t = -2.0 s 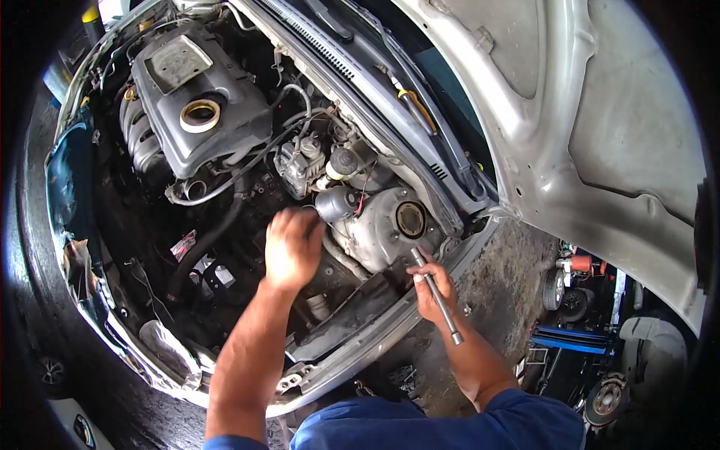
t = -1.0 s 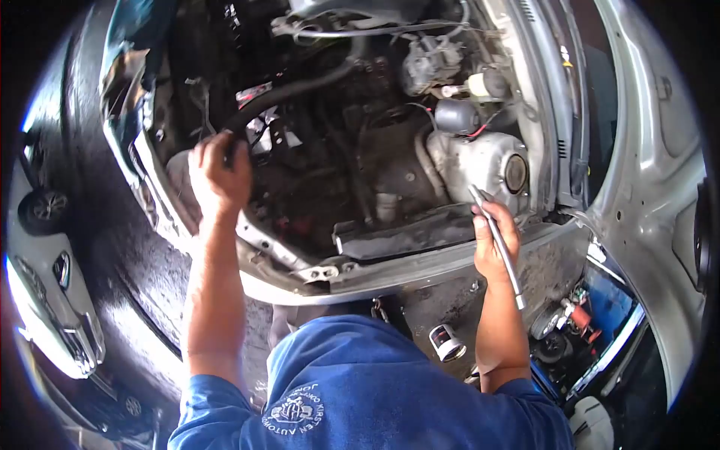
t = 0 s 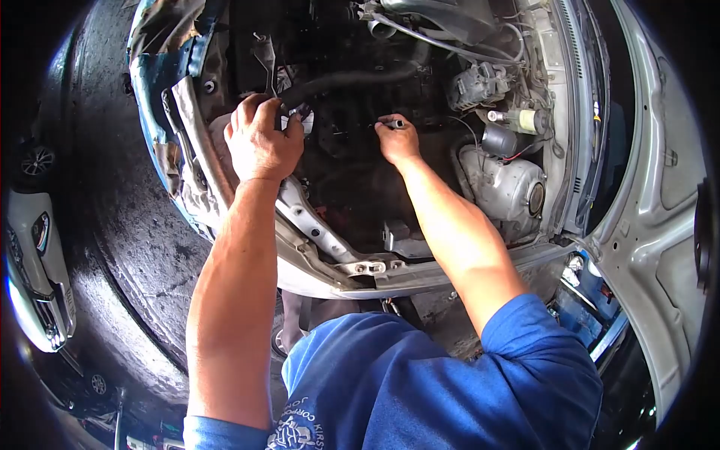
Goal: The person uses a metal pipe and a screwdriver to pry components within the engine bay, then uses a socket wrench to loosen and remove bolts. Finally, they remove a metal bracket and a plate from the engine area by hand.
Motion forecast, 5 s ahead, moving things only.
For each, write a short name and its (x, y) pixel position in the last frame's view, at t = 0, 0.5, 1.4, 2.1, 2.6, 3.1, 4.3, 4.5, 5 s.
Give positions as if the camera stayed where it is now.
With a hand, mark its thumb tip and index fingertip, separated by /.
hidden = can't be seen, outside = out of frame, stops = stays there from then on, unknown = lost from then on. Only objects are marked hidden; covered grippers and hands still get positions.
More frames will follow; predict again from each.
right hand: (378, 122)/(380, 120) (386, 126)/(387, 121) (369, 123)/(375, 120) (386, 136)/(384, 132) (377, 135)/(375, 129) (375, 129)/(377, 121) (383, 131)/(383, 122) stops

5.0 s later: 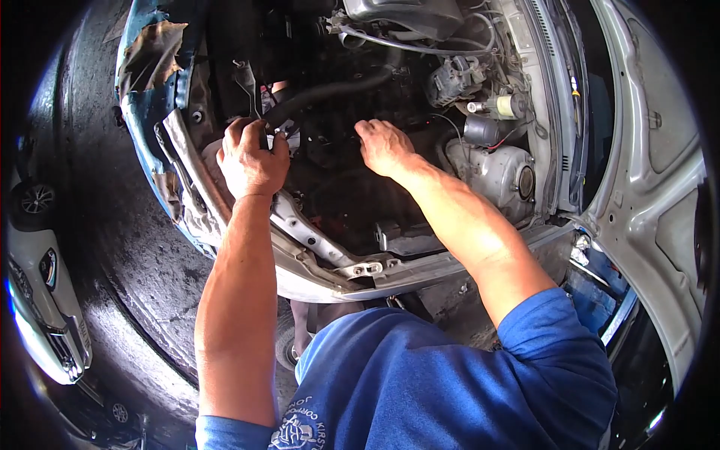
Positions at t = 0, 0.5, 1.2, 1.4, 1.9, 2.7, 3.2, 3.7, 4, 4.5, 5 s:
long steel socket extension bar: hidden hidden hidden hidden hidden (369, 138) (284, 182) stops
right hand: (364, 140)/(367, 132) (368, 145)/(368, 133) (371, 142)/(372, 132) (378, 144)/(376, 136) (378, 149)/(376, 143) (399, 161)/(397, 153) (340, 169)/(334, 167) (352, 140)/(350, 136) (355, 140)/(351, 134) (356, 136)/(349, 126) (334, 110)/(335, 105)

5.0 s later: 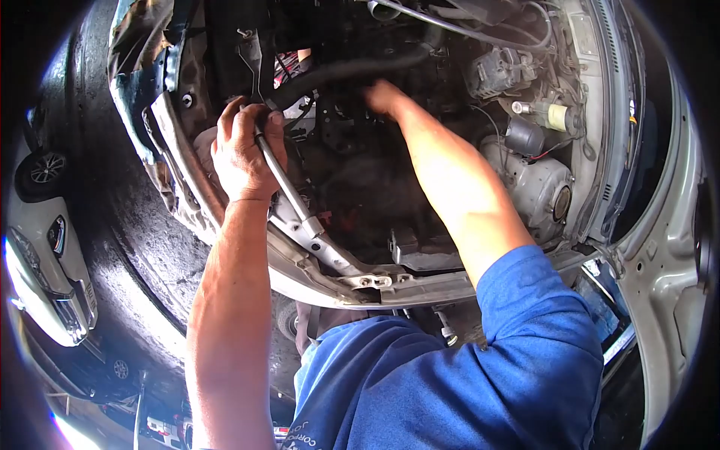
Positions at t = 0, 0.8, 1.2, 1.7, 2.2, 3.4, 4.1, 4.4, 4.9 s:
right hand: (358, 89)/(359, 82) (385, 116)/(376, 110) (378, 119)/(367, 107) (372, 120)/(363, 108) (372, 124)/(363, 108) (376, 123)/(361, 109) (375, 118)/(364, 101) (374, 119)/(371, 100) (386, 118)/(377, 118)

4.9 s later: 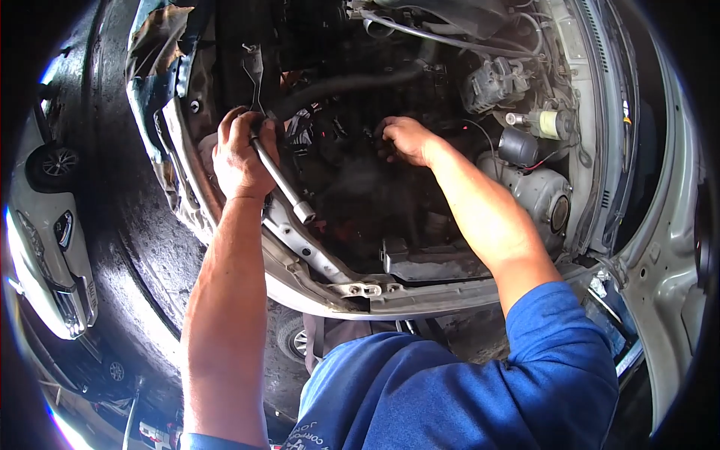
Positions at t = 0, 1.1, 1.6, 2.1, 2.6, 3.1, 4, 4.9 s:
long steel socket extension bar: (280, 178) (368, 181) hidden hidden hidden hidden hidden hidden
left hand: (269, 121)/(258, 112) (268, 127)/(247, 104) (266, 125)/(254, 109) (276, 125)/(258, 110) (272, 134)/(258, 114) (266, 134)/(249, 113) (290, 148)/(279, 118) (351, 183)/(330, 177)
right hand: (381, 131)/(373, 131) (377, 189)/(396, 190) (376, 186)/(379, 187) (371, 180)/(369, 183) (357, 184)/(365, 185) (356, 179)/(360, 175) (346, 186)/(339, 170) (499, 188)/(507, 184)

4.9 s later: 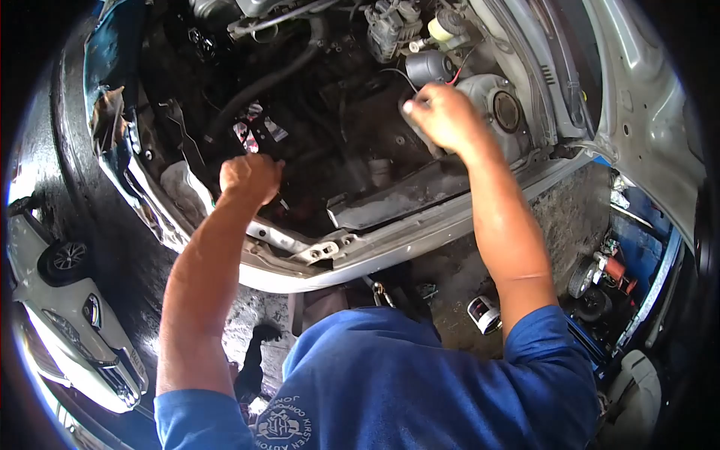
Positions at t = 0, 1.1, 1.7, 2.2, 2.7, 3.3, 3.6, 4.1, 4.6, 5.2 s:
left hand: (278, 162)/(263, 166) (268, 161)/(267, 153) (275, 165)/(270, 159) (267, 165)/(266, 159) (271, 162)/(271, 153) (264, 170)/(262, 164) (267, 167)/(266, 162) (282, 168)/(281, 174) (287, 161)/(289, 170) (282, 168)/(283, 176)
right hand: (406, 106)/(419, 101) (449, 97)/(460, 97) (451, 99)/(459, 106) (449, 96)/(457, 98) (450, 97)/(458, 97) (447, 97)/(455, 97) (414, 96)/(423, 91) (290, 196)/(304, 187) (274, 179)/(286, 176) (280, 168)/(282, 169)

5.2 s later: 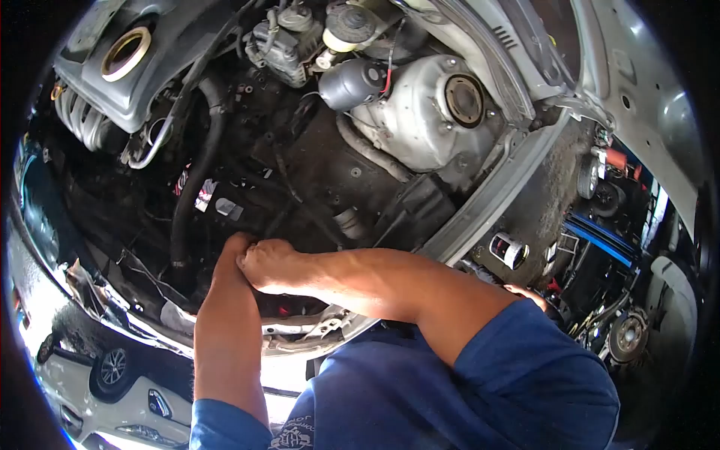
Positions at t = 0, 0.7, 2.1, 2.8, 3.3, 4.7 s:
long steel socket extension bar: hidden hidden (268, 303) (272, 369) (216, 358) hidden
left hand: (256, 233)/(261, 238) (258, 235)/(258, 238) (246, 239)/(251, 236) (228, 313)/(222, 302) (163, 335)/(161, 330) (186, 287)/(170, 282)
right hand: (252, 267)/(255, 263) (262, 266)/(262, 259) (273, 326)/(266, 288) (261, 211)/(266, 214) unknown

